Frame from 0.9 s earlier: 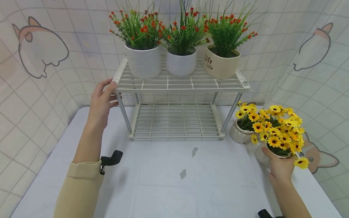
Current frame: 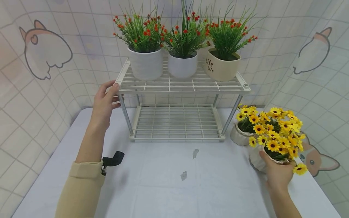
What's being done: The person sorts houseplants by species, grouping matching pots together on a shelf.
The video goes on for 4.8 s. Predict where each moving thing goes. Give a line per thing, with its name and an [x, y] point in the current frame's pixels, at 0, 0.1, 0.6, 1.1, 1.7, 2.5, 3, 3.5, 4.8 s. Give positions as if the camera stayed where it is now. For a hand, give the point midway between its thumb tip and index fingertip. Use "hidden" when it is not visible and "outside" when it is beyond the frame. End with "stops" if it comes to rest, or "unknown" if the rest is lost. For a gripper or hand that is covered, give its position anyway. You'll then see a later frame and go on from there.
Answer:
white pot of yellow flowers: [272, 151] [271, 151] [258, 151] [228, 144] [198, 128] [165, 119] [164, 119] [154, 117] [149, 116]
right hand: [273, 150] [272, 150] [258, 149] [229, 143] [198, 128] [164, 120] [164, 126] [159, 126] [171, 141]

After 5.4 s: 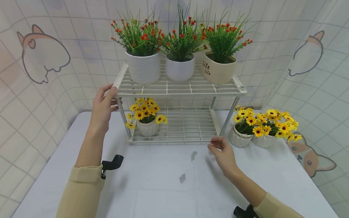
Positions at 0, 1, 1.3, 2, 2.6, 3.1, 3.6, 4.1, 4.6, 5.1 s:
white pot of yellow flowers: [244, 128] [245, 128] [244, 128] [244, 128] [242, 133] [241, 137] [223, 136] [200, 130] [187, 122] [180, 117]
right hand: [208, 141] [243, 129] [243, 128] [243, 126] [239, 133] [236, 138] [217, 138] [195, 131] [183, 123] [177, 119]

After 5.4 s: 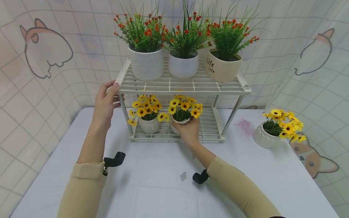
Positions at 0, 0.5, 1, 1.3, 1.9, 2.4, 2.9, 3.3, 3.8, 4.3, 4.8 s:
white pot of yellow flowers: [274, 130] [274, 130] [274, 130] [274, 130] [274, 130] [274, 130] [274, 130] [275, 130] [274, 130] [270, 133] [255, 135]
right hand: [179, 115] [182, 119] [197, 131] [212, 134] [256, 138] [267, 138] [267, 133] [269, 128] [270, 129] [266, 132] [250, 133]

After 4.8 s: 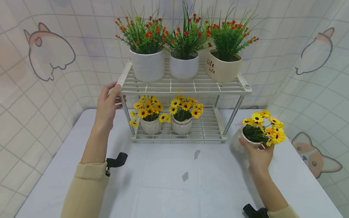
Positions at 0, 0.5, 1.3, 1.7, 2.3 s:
white pot of yellow flowers: [256, 134] [233, 135] [212, 122] [210, 118] [211, 116]
right hand: [251, 133] [228, 133] [208, 121] [204, 117] [202, 119]

